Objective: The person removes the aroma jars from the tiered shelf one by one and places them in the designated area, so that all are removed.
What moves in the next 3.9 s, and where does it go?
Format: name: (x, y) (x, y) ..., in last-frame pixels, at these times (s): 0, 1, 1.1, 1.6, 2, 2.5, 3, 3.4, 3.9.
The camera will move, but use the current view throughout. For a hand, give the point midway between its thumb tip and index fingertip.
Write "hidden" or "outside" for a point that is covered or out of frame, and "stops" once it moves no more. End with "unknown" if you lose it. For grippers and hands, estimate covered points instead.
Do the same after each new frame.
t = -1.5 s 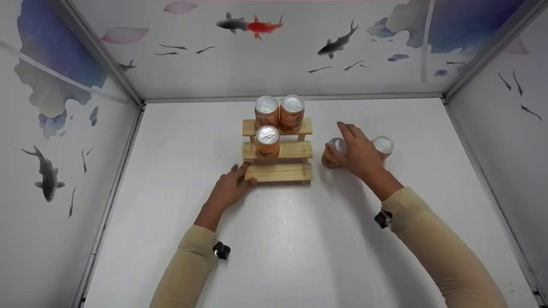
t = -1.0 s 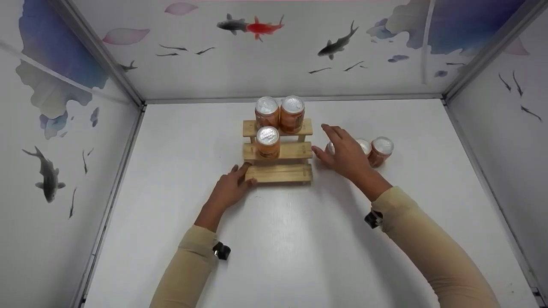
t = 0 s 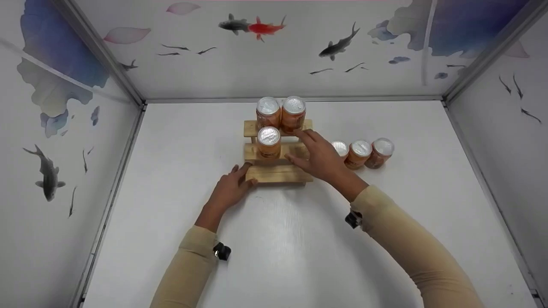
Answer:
orange aroma jar with silver lid: (269, 143) (269, 143) (269, 143) (269, 143) (269, 143) (269, 142) (273, 142) (275, 144) (286, 146)
right hand: (293, 145) (276, 142) (275, 142) (273, 141) (271, 141) (270, 142) (273, 141) (276, 144) (287, 146)

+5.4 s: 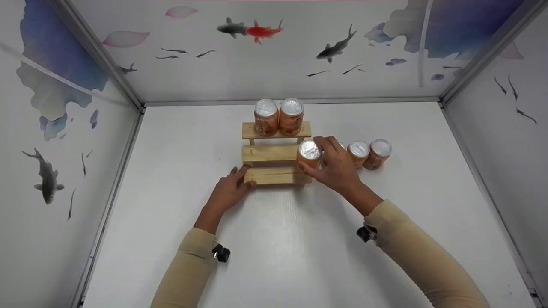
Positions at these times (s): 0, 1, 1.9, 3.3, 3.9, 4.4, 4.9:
orange aroma jar with silver lid: (309, 155) (325, 164) (334, 172) (335, 175) stops
right hand: (310, 154) (327, 161) (336, 169) (337, 172) (336, 159) (321, 138) (310, 125)

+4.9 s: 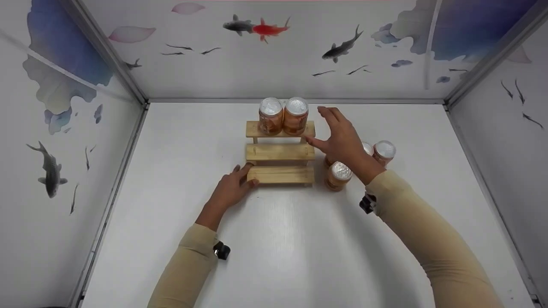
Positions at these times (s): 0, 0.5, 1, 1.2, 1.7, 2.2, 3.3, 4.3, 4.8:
orange aroma jar with silver lid: (295, 115) (295, 115) (296, 115) (296, 115) (305, 119) (319, 128) (352, 146) (374, 161) (371, 169)
right hand: (314, 125) (302, 118) (298, 112) (298, 112) (308, 114) (321, 125) (356, 143) (378, 158) (375, 167)

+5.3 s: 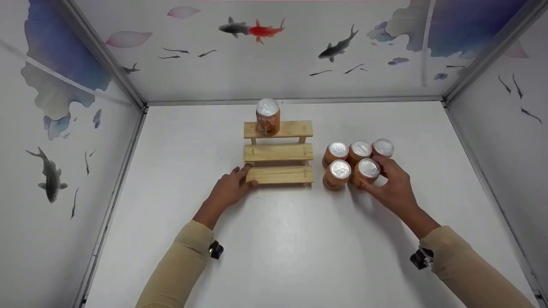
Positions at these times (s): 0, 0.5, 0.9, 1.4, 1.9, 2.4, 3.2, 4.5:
right hand: (368, 172) (364, 173) (363, 172) (362, 171) (363, 167) (350, 153) (318, 133) (282, 120)

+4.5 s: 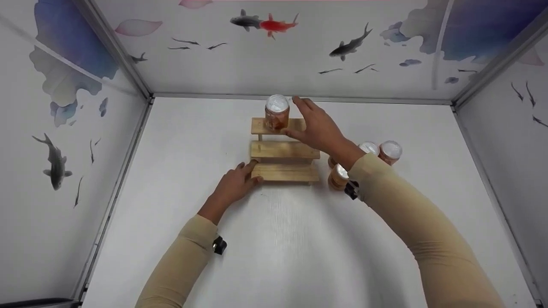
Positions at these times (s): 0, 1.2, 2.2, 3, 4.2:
orange aroma jar with silver lid: (277, 113) (277, 113) (284, 111) (301, 114) (325, 125)
right hand: (291, 117) (280, 109) (286, 108) (304, 111) (327, 121)

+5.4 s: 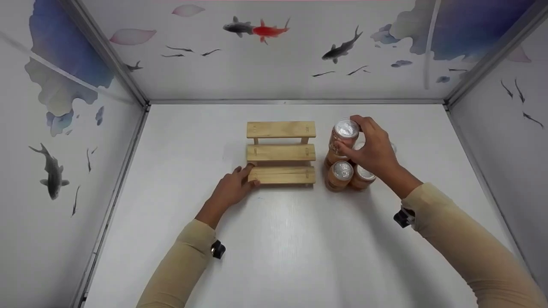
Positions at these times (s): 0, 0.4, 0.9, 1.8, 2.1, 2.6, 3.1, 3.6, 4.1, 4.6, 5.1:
orange aroma jar with silver lid: (344, 137) (353, 142) (364, 146) (384, 151) (389, 155) (397, 158) (396, 162) (393, 168) (389, 173) stops
right hand: (347, 133) (357, 138) (367, 142) (387, 148) (391, 151) (400, 155) (400, 159) (396, 165) (391, 172) stops

